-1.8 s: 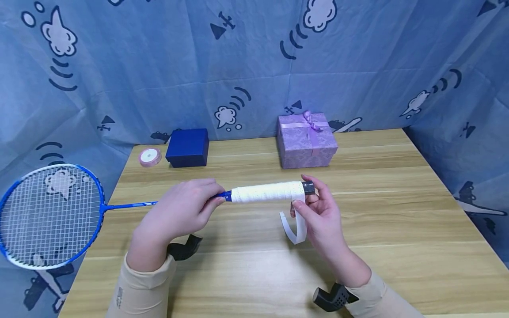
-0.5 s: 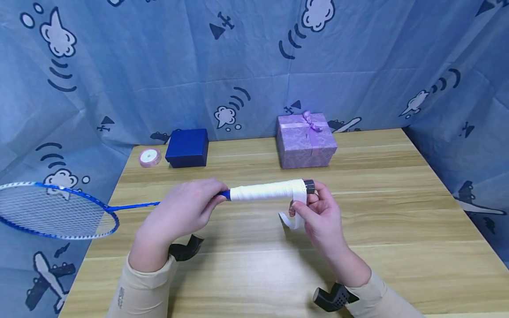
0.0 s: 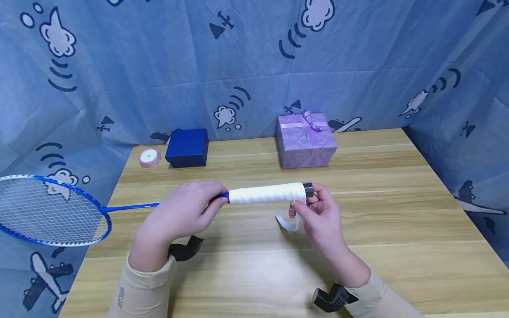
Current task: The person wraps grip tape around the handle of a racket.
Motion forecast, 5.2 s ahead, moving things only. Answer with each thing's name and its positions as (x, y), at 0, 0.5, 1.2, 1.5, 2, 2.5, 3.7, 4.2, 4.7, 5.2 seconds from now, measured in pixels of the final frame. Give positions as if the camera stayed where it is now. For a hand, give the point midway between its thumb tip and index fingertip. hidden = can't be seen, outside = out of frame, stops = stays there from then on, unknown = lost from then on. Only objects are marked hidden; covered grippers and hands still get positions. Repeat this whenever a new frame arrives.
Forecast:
blue and white badminton racket: (133, 208) (133, 208) (132, 207) (134, 203) (134, 207) (135, 210) (133, 212) (132, 213) (129, 216) (128, 219)

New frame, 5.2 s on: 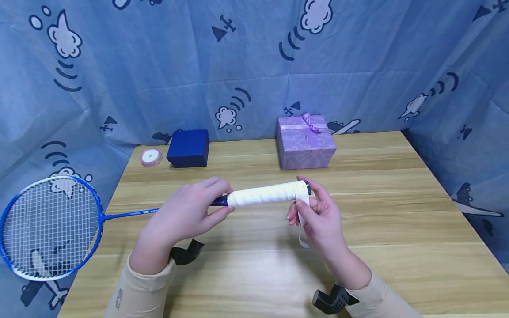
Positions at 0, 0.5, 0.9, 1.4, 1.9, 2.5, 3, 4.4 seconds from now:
right hand: (305, 190) (303, 193) (304, 196) (306, 198) stops

